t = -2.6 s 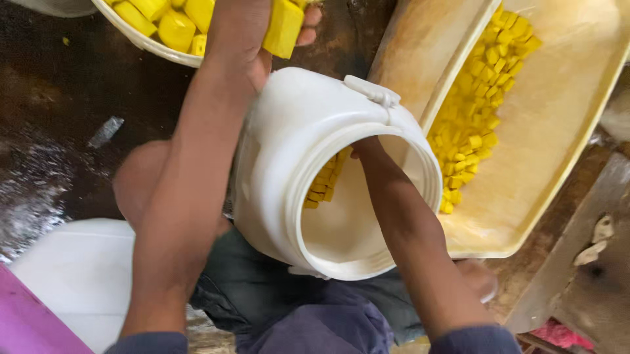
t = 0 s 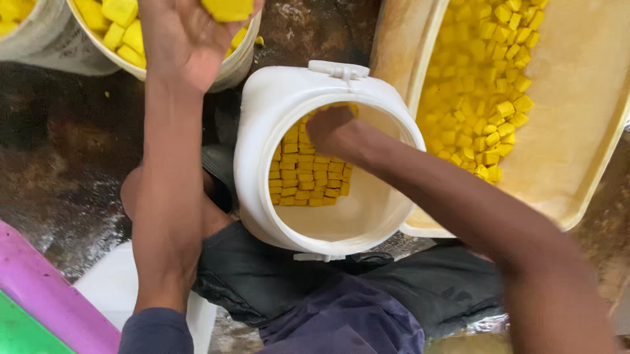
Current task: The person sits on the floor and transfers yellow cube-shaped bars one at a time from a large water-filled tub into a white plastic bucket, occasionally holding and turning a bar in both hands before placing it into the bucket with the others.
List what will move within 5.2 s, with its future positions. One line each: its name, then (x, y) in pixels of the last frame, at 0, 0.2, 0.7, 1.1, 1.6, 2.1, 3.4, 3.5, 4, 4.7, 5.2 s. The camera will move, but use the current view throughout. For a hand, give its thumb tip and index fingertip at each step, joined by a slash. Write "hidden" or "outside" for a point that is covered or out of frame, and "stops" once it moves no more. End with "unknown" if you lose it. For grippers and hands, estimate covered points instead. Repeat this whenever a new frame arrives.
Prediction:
bunch of yellow cubes: (227, 9) (230, 30) (455, 153) (335, 178) hidden hidden hidden hidden hidden hidden hidden
left hand: outside (211, 23)/outside (423, 220)/(470, 125) unknown
right hand: (326, 139)/(320, 134) (360, 171)/(339, 152) (458, 155)/(444, 113) (334, 194)/(325, 163) (250, 215)/(256, 198) (252, 218)/(258, 202) (250, 208)/(255, 196) (249, 209)/(255, 197) (251, 199)/(255, 189) (512, 131)/(509, 122) (437, 117)/(436, 105)

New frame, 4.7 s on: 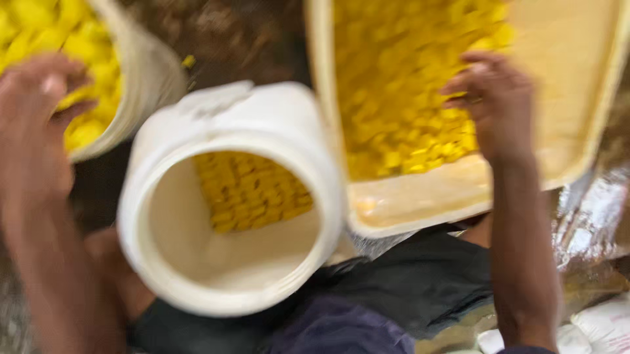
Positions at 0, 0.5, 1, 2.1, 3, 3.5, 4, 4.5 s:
bunch of yellow cubes: hidden hidden (404, 73) (433, 42) (446, 29) (416, 49) (422, 48) (428, 56)
left hand: (56, 88)/(59, 70) outside outside outside outside outside outside outside
right hand: (459, 83)/(454, 72) (401, 76)/(397, 63) (401, 75)/(402, 58) (422, 43)/(439, 28) (437, 31)/(458, 23) (400, 42)/(429, 49) (408, 53)/(444, 49) (430, 52)/(435, 51)

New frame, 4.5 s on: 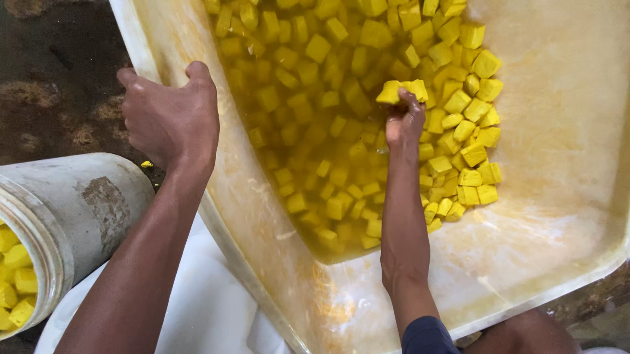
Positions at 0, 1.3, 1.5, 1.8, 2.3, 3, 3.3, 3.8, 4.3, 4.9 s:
bunch of yellow cubes: (403, 91) (328, 93) (333, 100) (319, 114) (236, 353) outside outside outside outside outside
left hand: (192, 71)/(144, 78) (194, 65)/(152, 76) (193, 64)/(153, 75) (215, 59)/(134, 55) (180, 338)/(249, 286) outside outside outside outside outside
right hand: (403, 88)/(411, 82) (317, 113)/(337, 71) (320, 110)/(343, 78) (309, 141)/(331, 82) outside outside outside outside outside outside/(140, 341)

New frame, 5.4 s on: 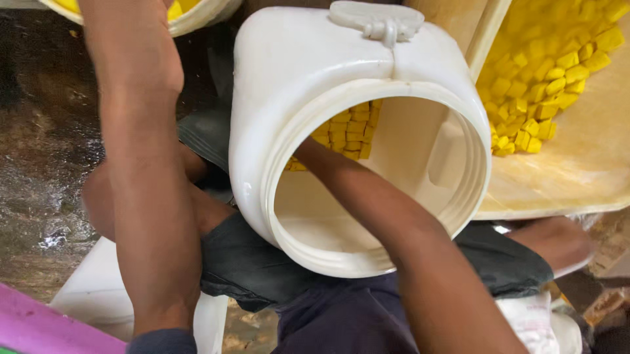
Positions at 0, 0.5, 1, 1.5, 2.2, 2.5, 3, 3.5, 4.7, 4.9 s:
bunch of yellow cubes: hidden hidden hidden hidden hidden hidden hidden (517, 88) (492, 112) (497, 95)
left hand: outside outside/(156, 11) outside/(191, 5) outside outside outside outside outside outside outside
right hand: (258, 152)/(253, 94) (259, 158)/(251, 116) (260, 149)/(252, 120) (273, 127)/(263, 110) (480, 123)/(475, 114) (469, 135)/(465, 128) (454, 133)/(457, 123) (514, 96)/(517, 84) (485, 111)/(497, 101) (486, 89)/(510, 82)

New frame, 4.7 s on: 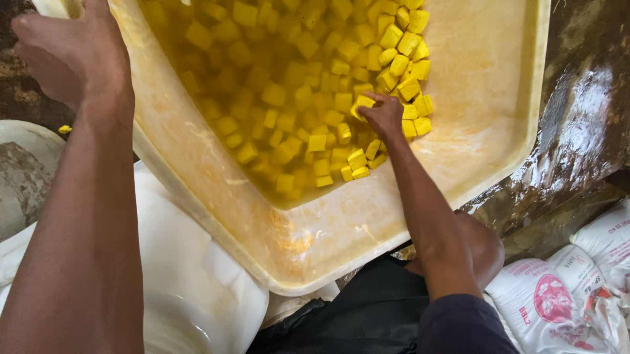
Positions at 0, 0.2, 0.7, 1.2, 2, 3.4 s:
bunch of yellow cubes: (363, 106) (352, 92) (346, 93) (316, 127) (283, 70) (288, 26)
left hand: outside/(49, 25) (89, 0)/(60, 23) (88, 2)/(56, 26) outside/(62, 23) outside/(84, 19) outside
right hand: (355, 110)/(363, 93) (339, 94)/(354, 75) (334, 99)/(353, 75) (301, 131)/(327, 111) (269, 74)/(301, 58) (304, 30)/outside

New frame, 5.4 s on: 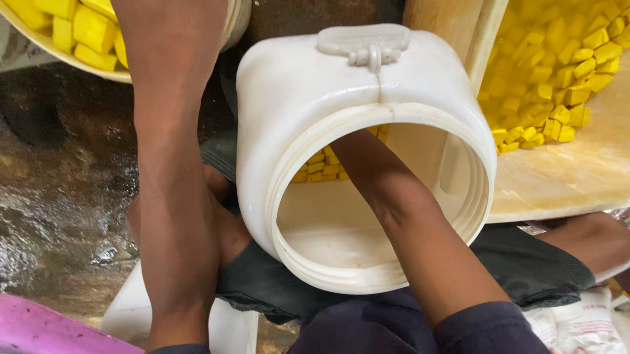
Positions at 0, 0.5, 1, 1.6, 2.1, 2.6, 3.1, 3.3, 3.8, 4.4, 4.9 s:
bunch of yellow cubes: hidden hidden hidden hidden (564, 79) (563, 65) (573, 58) (559, 63) (573, 61) (553, 38) (549, 36)
right hand: (300, 113)/(304, 82) (297, 114)/(300, 88) (311, 190)/(297, 158) (605, 110)/(607, 98) (558, 73)/(574, 78) (545, 74)/(575, 54) (572, 56)/(588, 47) (554, 54)/(574, 52) (555, 58)/(603, 37) (534, 37)/(583, 15) (535, 36)/(569, 26)

